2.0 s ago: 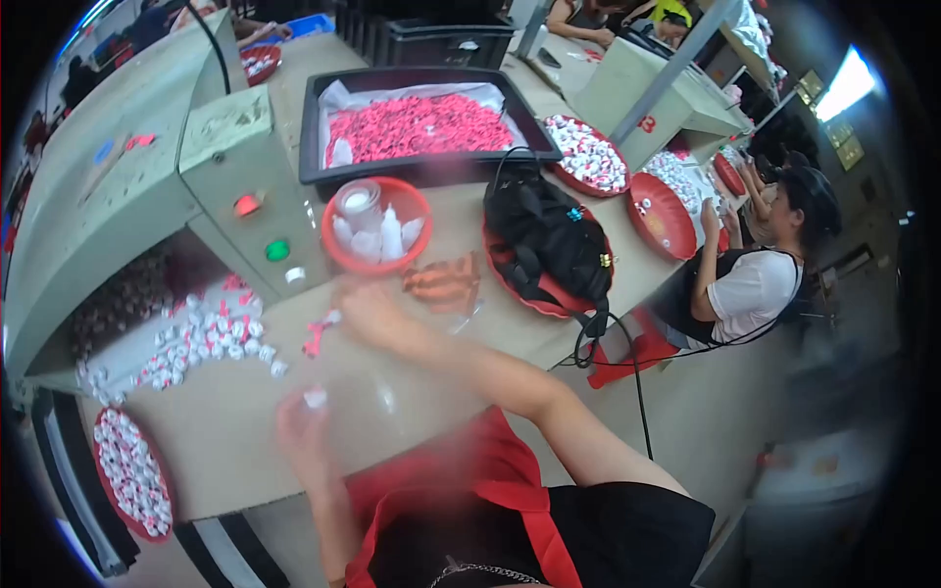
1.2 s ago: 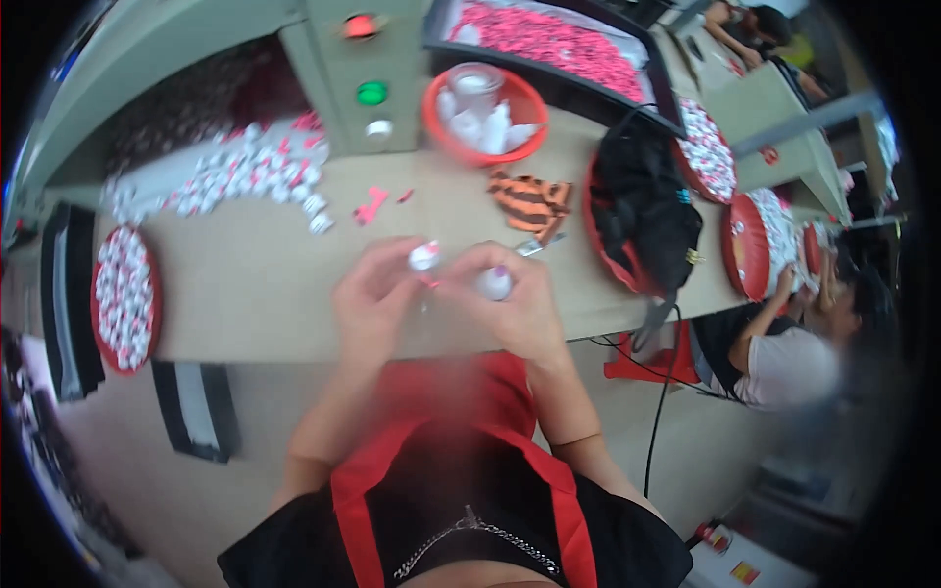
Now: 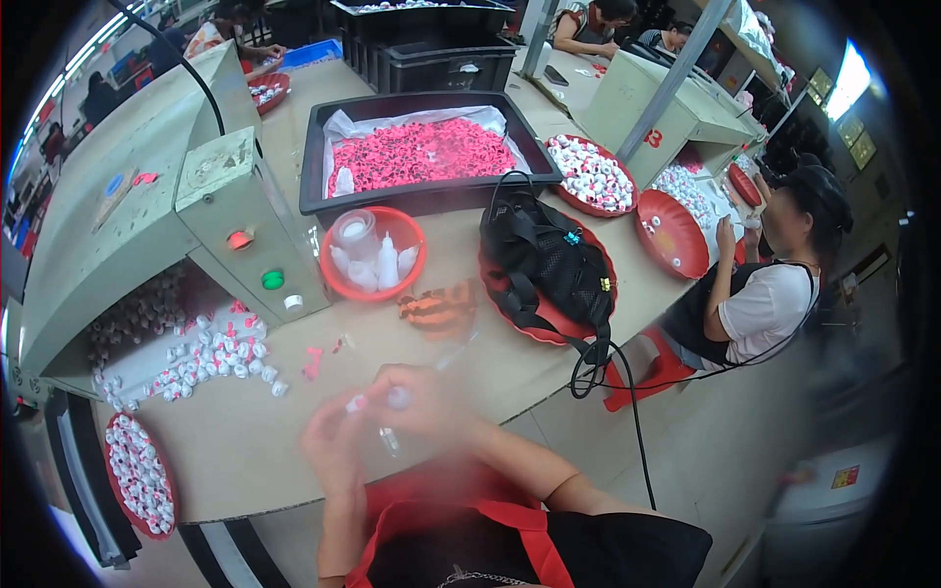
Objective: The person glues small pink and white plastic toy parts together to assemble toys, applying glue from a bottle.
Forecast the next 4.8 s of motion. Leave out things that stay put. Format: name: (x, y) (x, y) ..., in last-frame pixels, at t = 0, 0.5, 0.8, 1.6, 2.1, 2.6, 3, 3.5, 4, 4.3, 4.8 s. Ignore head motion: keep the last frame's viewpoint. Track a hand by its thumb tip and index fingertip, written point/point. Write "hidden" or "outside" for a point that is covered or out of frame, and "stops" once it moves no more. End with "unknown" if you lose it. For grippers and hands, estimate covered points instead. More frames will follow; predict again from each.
glue bottle with purple nozzle: (398, 397) (403, 403) (391, 396) (375, 396) (346, 409) (378, 406) (390, 399) (432, 343) (408, 415) (399, 426) (407, 426)
white toy head with pink bow: (356, 404) (355, 411) (355, 416) (335, 416) (272, 431) hidden hidden hidden hidden hidden hidden
white toy head with pink bow: hidden hidden hidden hidden hidden hidden hidden (364, 387) (310, 385) (320, 390) (323, 392)
left hand: (357, 412)/(348, 393) (357, 413)/(351, 394) (357, 425)/(347, 415) (337, 422)/(326, 412) (272, 438)/(267, 430) (205, 382)/(196, 369) (218, 378)/(203, 368) (361, 397)/(357, 373) (320, 402)/(295, 378) (329, 405)/(305, 382) (331, 408)/(310, 383)
right hand: (373, 407)/(374, 396) (371, 418)/(367, 404) (360, 420)/(356, 410) (338, 417)/(333, 415) (316, 417)/(319, 410) (347, 414)/(345, 407) (368, 416)/(360, 385) (425, 348)/(424, 328) (393, 418)/(386, 393) (386, 424)/(376, 408) (390, 428)/(381, 412)

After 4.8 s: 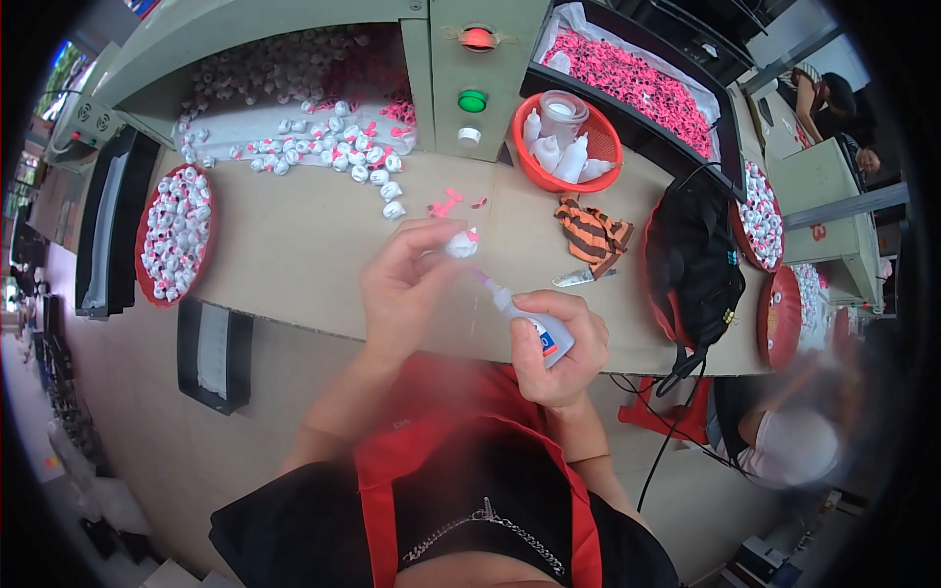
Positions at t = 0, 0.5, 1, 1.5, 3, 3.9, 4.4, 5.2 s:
glue bottle with purple nozzle: (540, 331) (550, 327) (509, 258) (512, 231) (522, 274) (468, 264) (499, 292) (551, 346)
white toy head with pink bow: (462, 244) (469, 249) (413, 228) (430, 269) (459, 264) (209, 222) (221, 213) (242, 199)
small pink toy part: (479, 203) (479, 203) (479, 203) hidden (473, 264) hidden hidden hidden
left hand: (458, 264)/(454, 227) (460, 268)/(456, 228) (420, 252)/(412, 216) (443, 280)/(439, 250) (455, 274)/(463, 251) (239, 219)/(232, 208) (284, 173)/(281, 155) (463, 282)/(455, 244)
right hand: (518, 321)/(527, 301) (531, 318)/(541, 298) (500, 260)/(498, 250) (499, 230)/(502, 220) (476, 282)/(485, 268) (429, 261)/(436, 258) (459, 287)/(469, 285) (526, 347)/(543, 318)

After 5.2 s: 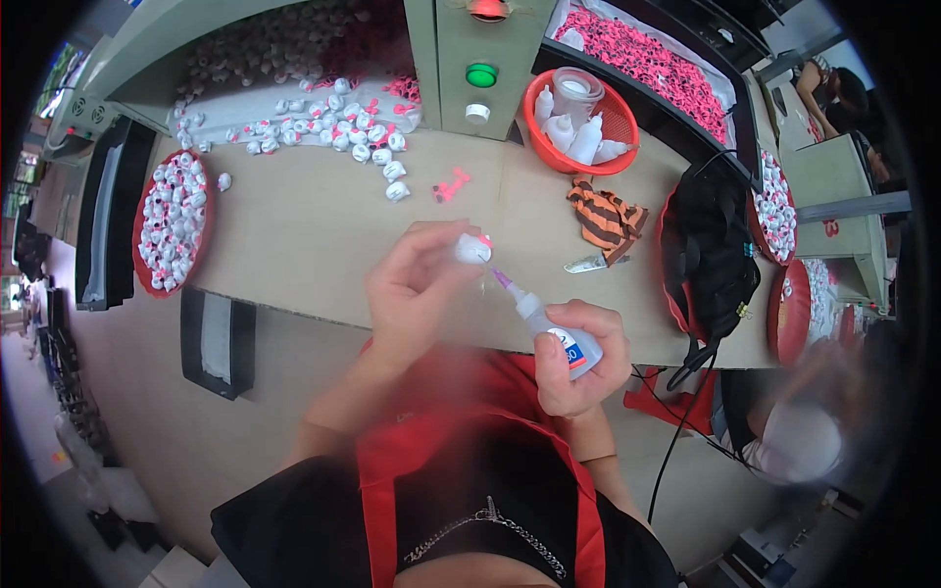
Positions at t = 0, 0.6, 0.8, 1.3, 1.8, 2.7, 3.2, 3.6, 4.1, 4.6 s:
glue bottle with purple nozzle: (565, 341) (558, 335) (559, 335) (545, 332) (465, 183) (519, 275) (510, 268) (524, 285) (510, 257) (480, 252)
white toy head with pink bow: (472, 248) (467, 248) (469, 249) (454, 249) (393, 238) (454, 252) (449, 255) (470, 261) (456, 256) hidden
small pink toy part: hidden hidden hidden (434, 192) (439, 188) (465, 252) (454, 256) hidden hidden hidden
left hand: (470, 269)/(462, 229) (461, 269)/(460, 232) (460, 270)/(461, 226) (445, 266)/(446, 226) (391, 256)/(384, 222) (448, 267)/(450, 234) (443, 263)/(448, 237) (452, 265)/(453, 239) (443, 265)/(444, 251) (258, 187)/(252, 178)
right hand: (539, 341)/(557, 311) (535, 326)/(547, 309) (536, 327)/(548, 307) (525, 323)/(533, 304) (464, 188)/(471, 177) (476, 264)/(483, 251) (466, 268)/(471, 249) (470, 276)/(479, 254) (454, 267)/(459, 259) (437, 249)/(443, 242)

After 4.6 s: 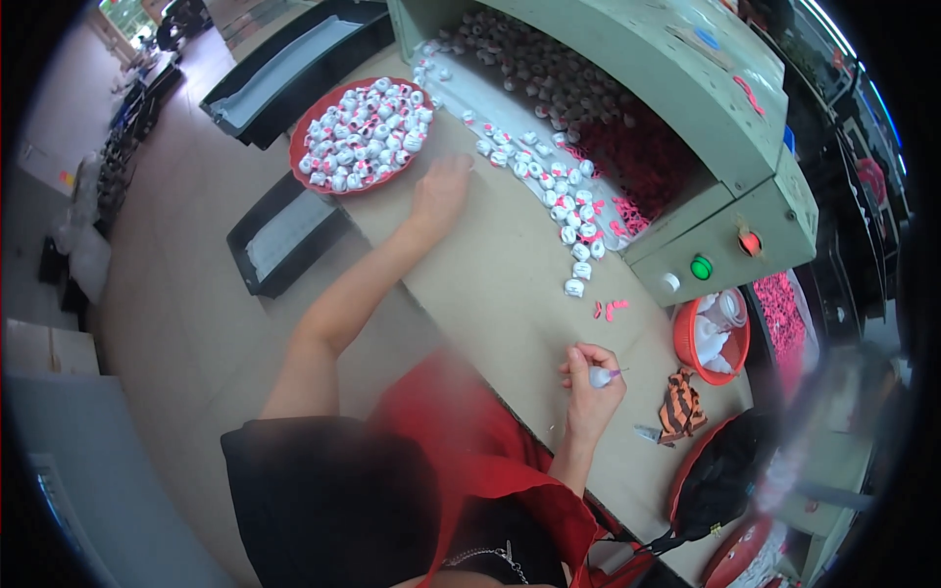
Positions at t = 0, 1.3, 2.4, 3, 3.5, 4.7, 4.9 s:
glue bottle with purple nozzle: (600, 376) (649, 414) (630, 462) (635, 462) (616, 366) (634, 417) (630, 411)
white toy head with pink bow: hidden (600, 345) (608, 368) (605, 366) (559, 322) (601, 380) (598, 382)
small pink toy part: (597, 310) (597, 310) (597, 310) (597, 310) (597, 310) (599, 389) (605, 387)
left hand: (463, 178)/(465, 166) (600, 360)/(616, 333) (594, 379)/(621, 349) (593, 378)/(614, 347) (556, 339)/(569, 307) (587, 387)/(609, 368) (585, 383)/(608, 368)
right hand: (574, 351)/(580, 349) (635, 421)/(661, 405) (621, 448)/(637, 439) (627, 447)/(641, 438) (609, 363)/(616, 353) (598, 394)/(610, 396) (595, 389)/(610, 387)

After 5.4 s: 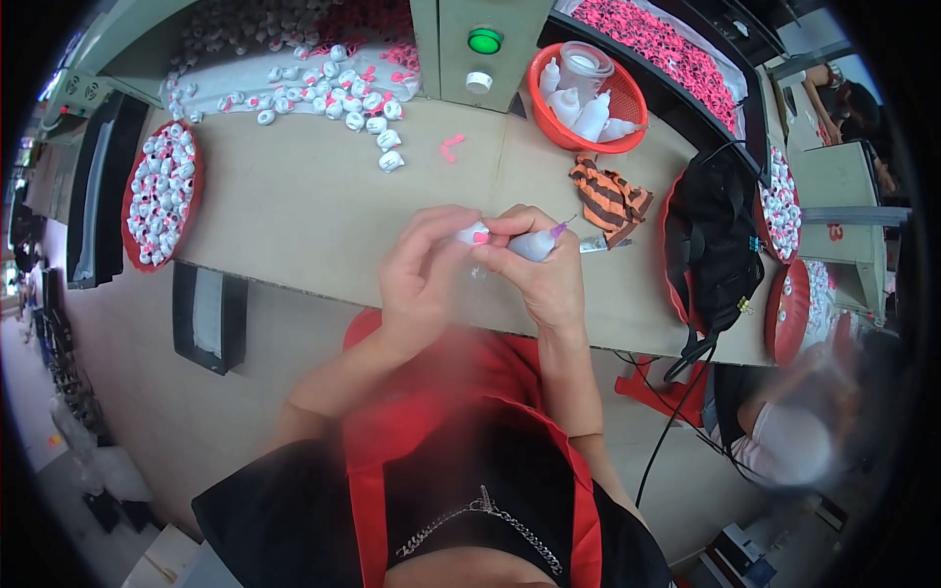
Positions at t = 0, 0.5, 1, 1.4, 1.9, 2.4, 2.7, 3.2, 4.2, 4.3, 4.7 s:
glue bottle with purple nozzle: (532, 244) (532, 250) (525, 253) (497, 239) (430, 231) (452, 241) (447, 233) (453, 227) (504, 255) (509, 257) (519, 263)
white toy head with pink bow: (472, 234) (471, 231) (466, 240) (441, 235) (338, 222) (393, 242) (386, 240) hidden hidden hidden hidden
bunch of pink toy parts: hidden hidden hidden hidden hidden hidden hidden (389, 57) (411, 65) (419, 98) (431, 136)
left hand: (459, 245)/(471, 220) (463, 244)/(471, 209) (450, 244)/(451, 206) (431, 246)/(433, 227) (317, 231)/(313, 206) (382, 258)/(384, 231) (376, 251)/(375, 237) (222, 108)/(211, 94) (408, 76)/(397, 62) (422, 99)/(412, 85) (417, 149)/(397, 118)
right hand: (479, 251)/(486, 229) (481, 246)/(487, 228) (467, 257)/(473, 229) (449, 243)/(451, 225) (383, 240)/(380, 205) (404, 254)/(402, 221) (397, 248)/(398, 232) (414, 226)/(420, 225) unknown

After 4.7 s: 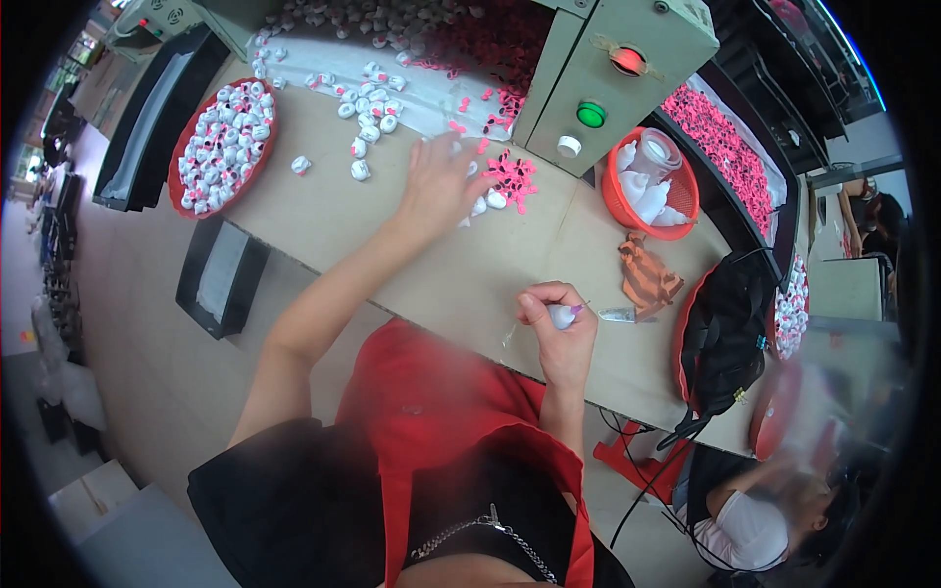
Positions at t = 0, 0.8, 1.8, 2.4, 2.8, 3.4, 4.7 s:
glue bottle with purple nozzle: (562, 315) (582, 321) (572, 319) (511, 202) (602, 271) (654, 373) (612, 390)
white toy head with pink bow: hidden hidden hidden (474, 195) (549, 239) (565, 295) (569, 301)
bunch of pink toy parts: (510, 178) (510, 178) (510, 178) (548, 218) (574, 248) stops
bunch of white toy heads: hidden (388, 23) (412, 129) stops
left hand: (493, 185)/(484, 151) (422, 17)/(419, 10) (460, 183)/(456, 147) (469, 207)/(481, 188) (539, 248)/(552, 223) (560, 297)/(574, 270) (561, 316)/(574, 281)
right hand: (528, 297)/(530, 296) (550, 301)/(552, 302) (541, 307)/(555, 290) (523, 214)/(506, 193) (588, 276)/(586, 241) (650, 376)/(666, 348) (598, 382)/(619, 366)

